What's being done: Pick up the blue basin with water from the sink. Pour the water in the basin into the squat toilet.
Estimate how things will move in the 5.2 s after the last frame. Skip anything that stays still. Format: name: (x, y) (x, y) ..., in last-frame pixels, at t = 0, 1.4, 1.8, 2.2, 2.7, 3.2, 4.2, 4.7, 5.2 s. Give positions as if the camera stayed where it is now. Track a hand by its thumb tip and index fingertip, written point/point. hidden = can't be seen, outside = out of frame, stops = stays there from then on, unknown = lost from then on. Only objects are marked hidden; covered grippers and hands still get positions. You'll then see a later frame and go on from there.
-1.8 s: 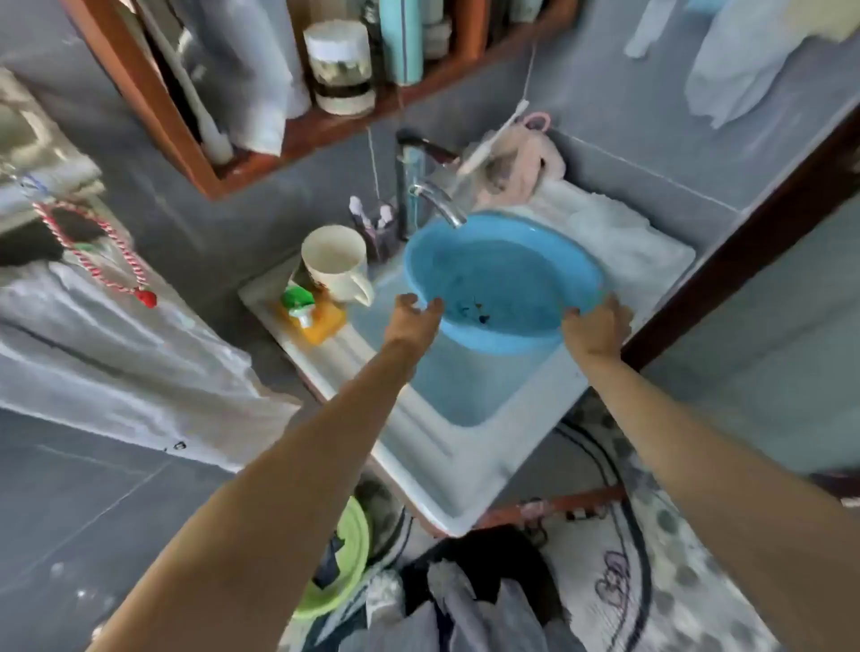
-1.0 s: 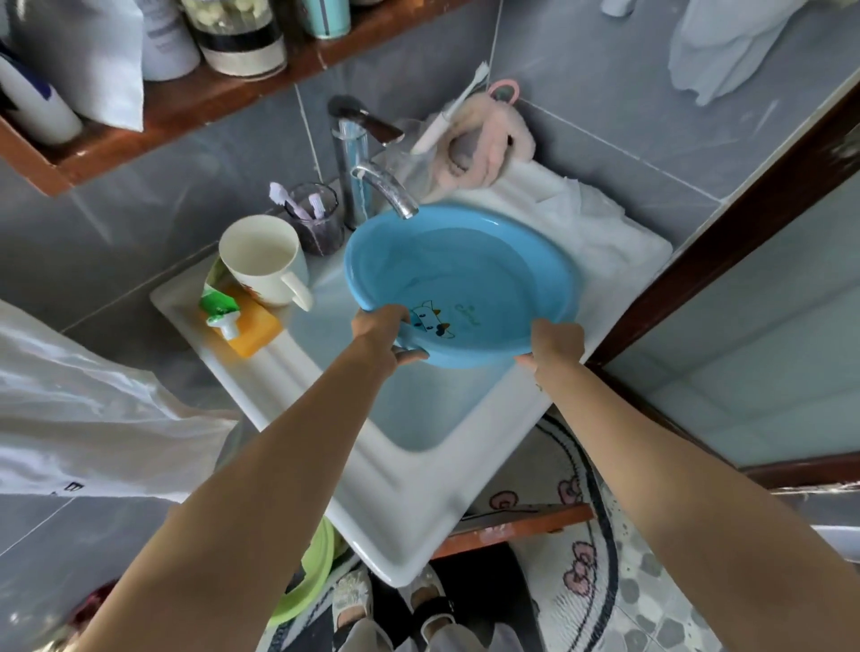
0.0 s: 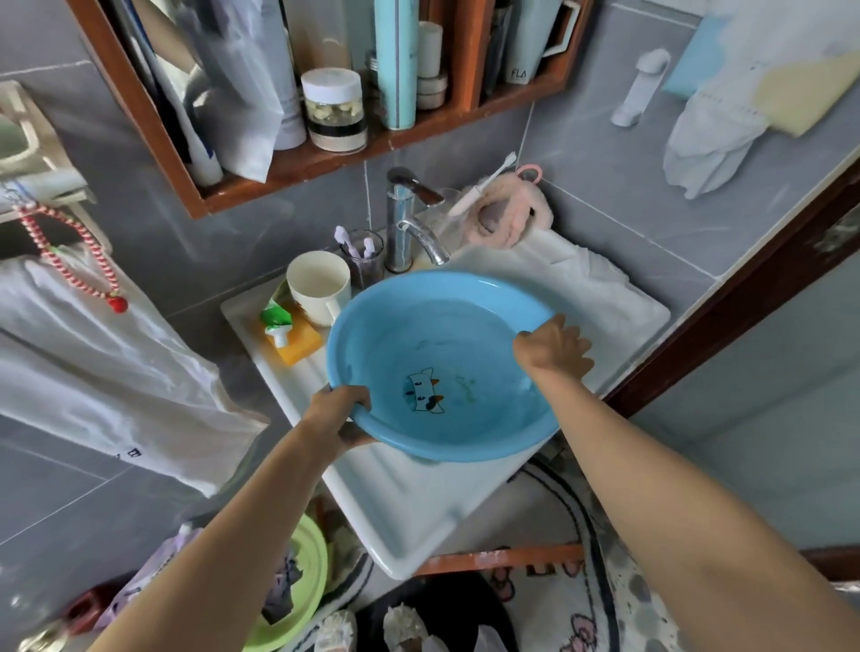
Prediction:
blue plastic basin: (446, 364) outside outside outside outside outside outside outside outside
left hand: (371, 406)/(372, 386) outside outside unknown
right hand: (530, 335)/(560, 324) (295, 507)/(324, 489) outside outside outside outside outside outside outside

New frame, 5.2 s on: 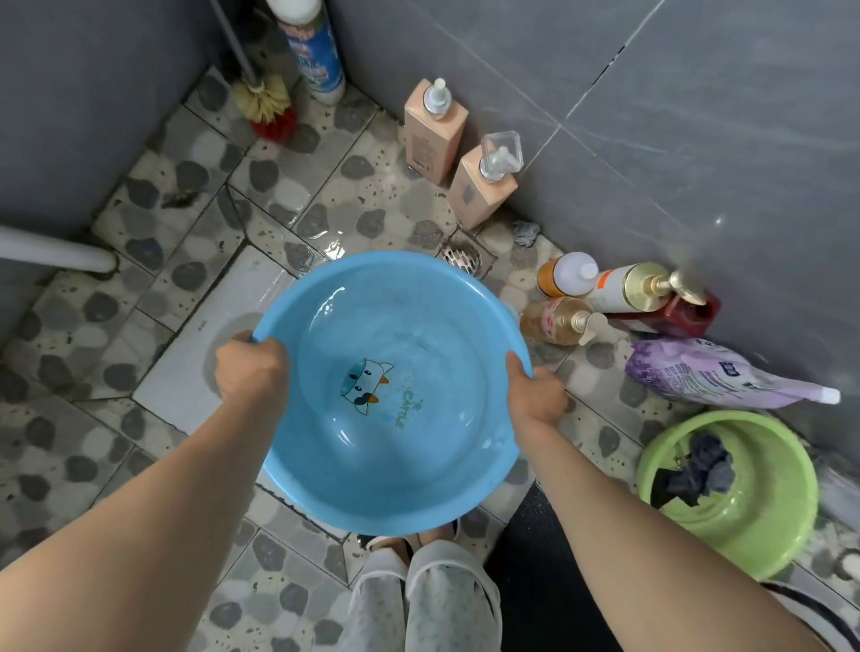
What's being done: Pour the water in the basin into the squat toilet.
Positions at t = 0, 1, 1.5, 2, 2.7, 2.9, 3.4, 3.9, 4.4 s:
blue plastic basin: (391, 391) (390, 381) (464, 368) (558, 381) (592, 388) (586, 388) (590, 379) stops
left hand: (263, 353)/(271, 336) (250, 307)/(249, 287) (314, 318)/(329, 308) (394, 373)/(408, 360) (420, 391)/(429, 387) (416, 393)/(423, 390) (412, 377)/(420, 373) (413, 376)/(415, 371) (410, 378)/(410, 379)
right hand: (514, 349)/(514, 377) (519, 351)/(514, 380) (604, 312)/(601, 344) (684, 299)/(708, 341) (699, 289)/(723, 326) (693, 287)/(714, 320) (704, 283)/(722, 320) (712, 272)/(730, 310) (711, 275)/(731, 311)

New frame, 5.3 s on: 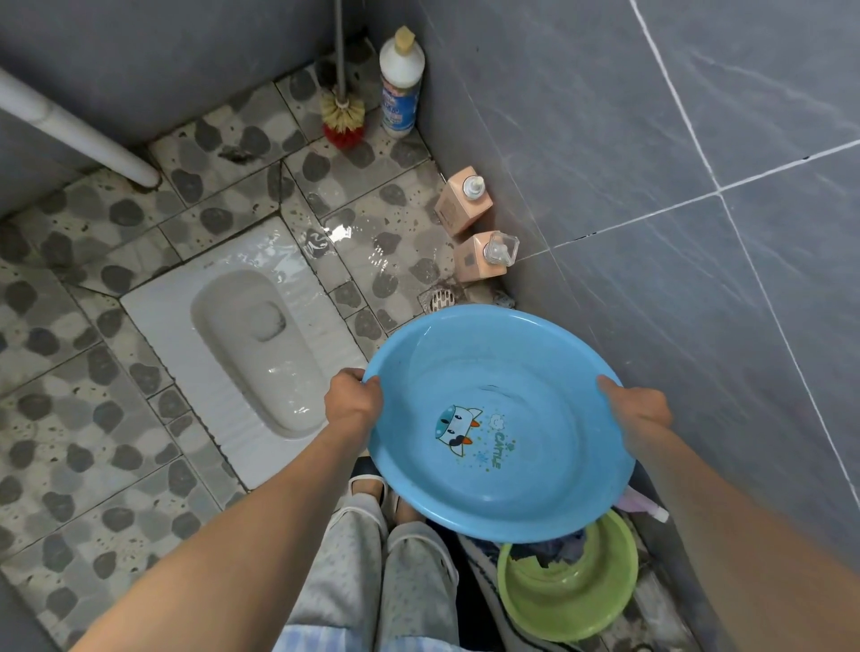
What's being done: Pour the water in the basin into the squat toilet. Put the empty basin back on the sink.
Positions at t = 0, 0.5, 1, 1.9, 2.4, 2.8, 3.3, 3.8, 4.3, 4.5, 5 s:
blue plastic basin: (497, 422) (492, 415) (493, 391) (490, 376) (482, 353) (475, 341) (447, 358) (428, 364) (471, 588) outside outside
left hand: (369, 376)/(370, 374) (365, 368)/(364, 369) (363, 353)/(374, 355) (367, 317)/(369, 308) (382, 256)/(372, 260) (380, 220)/(379, 238) (334, 308)/(325, 295) (250, 356)/(226, 355) (76, 446)/(110, 423) outside/(116, 480) unknown
right hand: (597, 378)/(606, 408) (590, 373)/(606, 397) (598, 364)/(600, 378) (595, 366)/(595, 371) (586, 369)/(591, 368) (568, 377)/(574, 383) (554, 392)/(539, 374) (590, 399)/(591, 377) outside outside unknown

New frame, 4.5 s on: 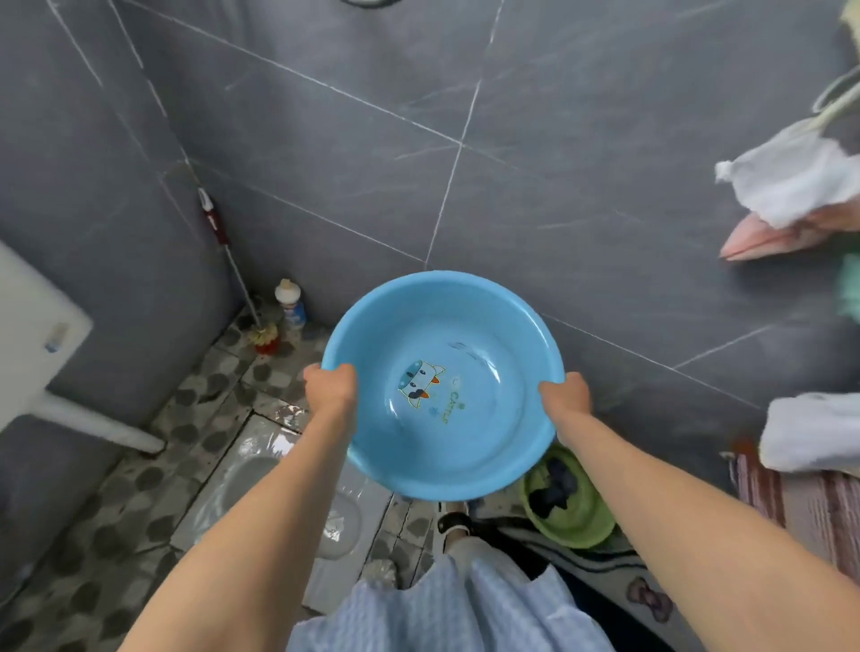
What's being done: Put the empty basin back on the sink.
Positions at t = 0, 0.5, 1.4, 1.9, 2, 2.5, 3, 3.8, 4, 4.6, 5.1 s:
blue plastic basin: (442, 384) (645, 478) outside outside outside outside outside outside outside outside outside
left hand: (342, 373)/(327, 366) (556, 388)/(538, 378) outside outside outside outside outside outside outside outside outside
right hand: (547, 389)/(550, 384) (780, 574)/(772, 566) outside outside outside outside outside outside outside outside outside

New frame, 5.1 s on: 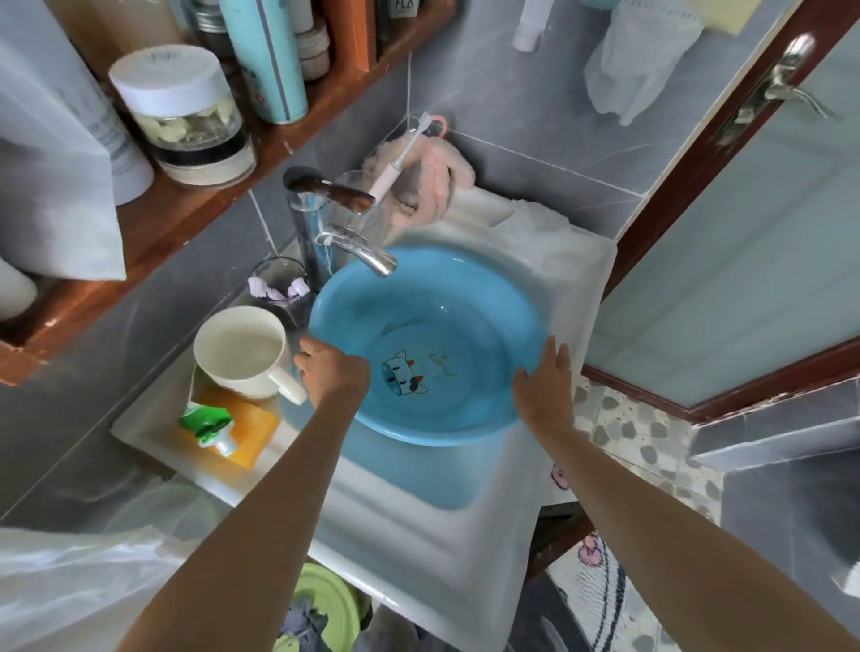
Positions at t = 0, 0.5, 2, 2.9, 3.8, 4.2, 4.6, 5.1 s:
left hand: (344, 370)/(311, 346) (372, 331)/(346, 286) (360, 366)/(329, 326) (356, 375)/(333, 323) (347, 397)/(350, 368) (355, 393)/(351, 371) (362, 408)/(350, 374) (376, 398)/(339, 359)
right hand: (527, 372)/(552, 336) (529, 361)/(542, 317) (530, 364)/(553, 331) (536, 349)/(550, 318) (471, 446)/(456, 420) (457, 438)/(452, 408) (456, 444)/(445, 420) (468, 439)/(466, 411)

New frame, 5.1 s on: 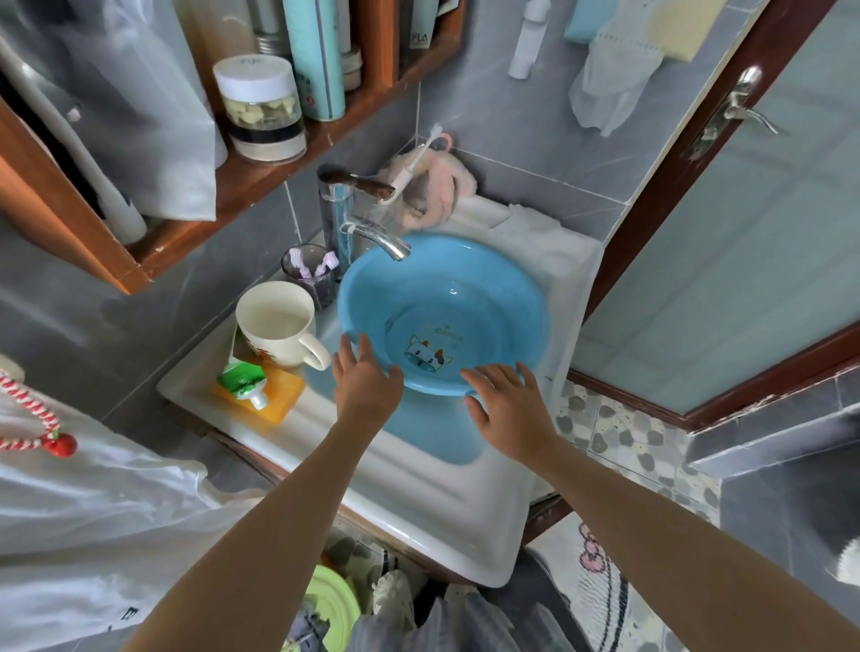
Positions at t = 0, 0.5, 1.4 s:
left hand: (392, 363)/(359, 331) (439, 394)/(419, 372) (423, 399)/(419, 374)
right hand: (474, 400)/(472, 375) (502, 399)/(494, 382) (490, 404)/(476, 373)

